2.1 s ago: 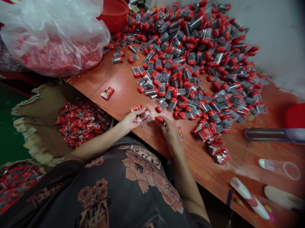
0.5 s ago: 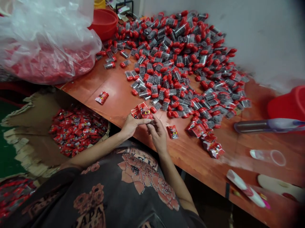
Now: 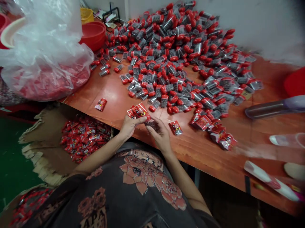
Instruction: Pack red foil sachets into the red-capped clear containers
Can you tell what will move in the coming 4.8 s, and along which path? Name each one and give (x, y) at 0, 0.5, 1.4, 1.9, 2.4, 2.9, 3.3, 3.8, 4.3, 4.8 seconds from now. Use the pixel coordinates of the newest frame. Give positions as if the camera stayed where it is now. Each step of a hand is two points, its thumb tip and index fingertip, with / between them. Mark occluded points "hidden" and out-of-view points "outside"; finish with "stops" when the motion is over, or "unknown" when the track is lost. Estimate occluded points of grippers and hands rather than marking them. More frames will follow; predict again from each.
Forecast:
red foil sachet: (142, 111) (143, 113) (147, 109) (150, 112) (149, 112) (145, 114) (149, 114) (148, 114) (150, 113) (151, 115)
left hand: (147, 118)/(143, 113) (148, 117)/(143, 115) (150, 119)/(145, 113) (154, 122)/(151, 116) (150, 117)/(146, 115) (152, 119)/(147, 115) (153, 120)/(148, 117) (152, 119)/(148, 115) (154, 120)/(150, 116) (153, 122)/(150, 117)
right hand: (148, 127)/(150, 116) (149, 128)/(150, 116) (151, 127)/(153, 116) (150, 128)/(155, 114) (151, 126)/(154, 117) (149, 128)/(150, 118) (150, 127)/(152, 122) (150, 126)/(154, 119) (154, 123)/(154, 118) (151, 126)/(154, 117)

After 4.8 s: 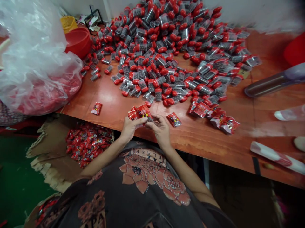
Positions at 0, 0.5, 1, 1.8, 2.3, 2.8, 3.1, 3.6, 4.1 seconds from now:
bunch of red foil sachets: (134, 115) (139, 119) (138, 118) (127, 114) (132, 114) stops
red-capped clear container: (148, 117) (156, 119) hidden hidden hidden hidden hidden hidden hidden
red foil sachet: (144, 112) (154, 117) (170, 121) stops
red-capped clear container: (149, 101) (149, 101) (149, 101) (143, 109) (147, 114) (145, 118) (147, 118) stops
left hand: (147, 118)/(145, 114) (146, 117)/(145, 115) (147, 117)/(143, 116) (130, 109)/(128, 109) (136, 109)/(135, 109) (136, 108)/(134, 108) (138, 108)/(135, 108) (137, 106)/(134, 106) (140, 107)/(137, 108)
right hand: (147, 122)/(149, 113) (157, 123)/(158, 121) (147, 122)/(147, 118) (145, 111)/(143, 110) (148, 115)/(147, 110) (145, 117)/(144, 114) (148, 116)/(147, 113) (149, 118)/(148, 113) (150, 117)/(150, 112)

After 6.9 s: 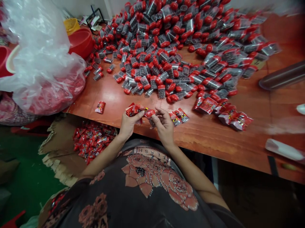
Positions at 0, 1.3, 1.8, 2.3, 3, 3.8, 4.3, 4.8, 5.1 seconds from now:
bunch of red foil sachets: (133, 111) (133, 112) (133, 113) (133, 112) (135, 112) (139, 115) (137, 115) (139, 112) (137, 112)
red foil sachet: (142, 110) (141, 112) (142, 110) (142, 111) (145, 110) (150, 107) (148, 105) (146, 109) (149, 104)
left hand: (145, 112)/(142, 109) (147, 113)/(143, 112) (147, 113)/(144, 114) (148, 114)/(145, 114) (150, 114)/(147, 114) (152, 115)/(148, 115) (151, 114)/(147, 116) (152, 114)/(147, 115) (151, 111)/(148, 114)
right hand: (153, 116)/(154, 108) (151, 122)/(152, 117) (150, 122)/(149, 118) (151, 121)/(150, 117) (153, 119)/(159, 112) (157, 115)/(157, 113) (152, 119)/(155, 109) (152, 120)/(154, 111) (153, 116)/(157, 106)

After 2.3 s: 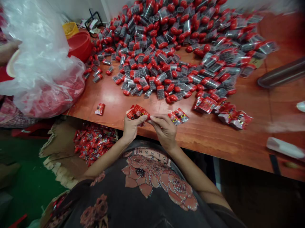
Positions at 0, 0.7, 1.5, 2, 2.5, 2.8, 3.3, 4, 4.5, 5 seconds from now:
bunch of red foil sachets: (132, 113) (134, 113) (138, 116) (137, 116) (138, 113) (137, 113) (133, 113) (132, 111) (133, 114) (131, 114)
red foil sachet: (141, 112) (144, 111) (149, 107) (147, 106) (145, 110) (148, 104) (153, 107) (143, 108) (143, 109) (140, 109)
right hand: (151, 122)/(149, 117) (152, 120)/(158, 112) (156, 115)/(156, 113) (151, 120)/(154, 110) (151, 121)/(153, 112) (152, 117)/(156, 107) (155, 116)/(153, 109) (152, 119)/(149, 113) (153, 120)/(151, 111) (149, 123)/(149, 114)

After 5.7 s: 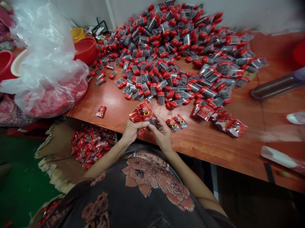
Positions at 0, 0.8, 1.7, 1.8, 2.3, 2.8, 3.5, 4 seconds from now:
right hand: (150, 125)/(153, 112) (150, 125)/(153, 118) (152, 126)/(151, 119) (151, 126)/(152, 119) (153, 126)/(153, 121) (149, 126)/(151, 115) (151, 126)/(150, 118) (154, 124)/(153, 118)

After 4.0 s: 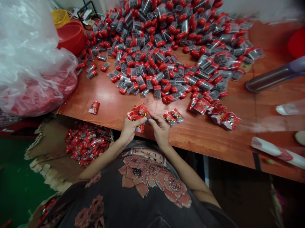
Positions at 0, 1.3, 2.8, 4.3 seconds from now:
bunch of red foil sachets: (133, 115) (131, 112) (128, 108) (141, 118)
red foil sachet: (142, 111) (141, 110) (162, 117) hidden
red-capped clear container: (157, 92) (157, 92) (144, 114) (154, 120)
red foil sachet: hidden hidden (138, 108) (150, 114)
left hand: (146, 118)/(142, 115) (142, 112)/(138, 109) (138, 105)/(135, 105) (152, 120)/(151, 117)
right hand: (151, 120)/(150, 113) (146, 113)/(140, 105) (145, 119)/(144, 108) (158, 121)/(158, 119)

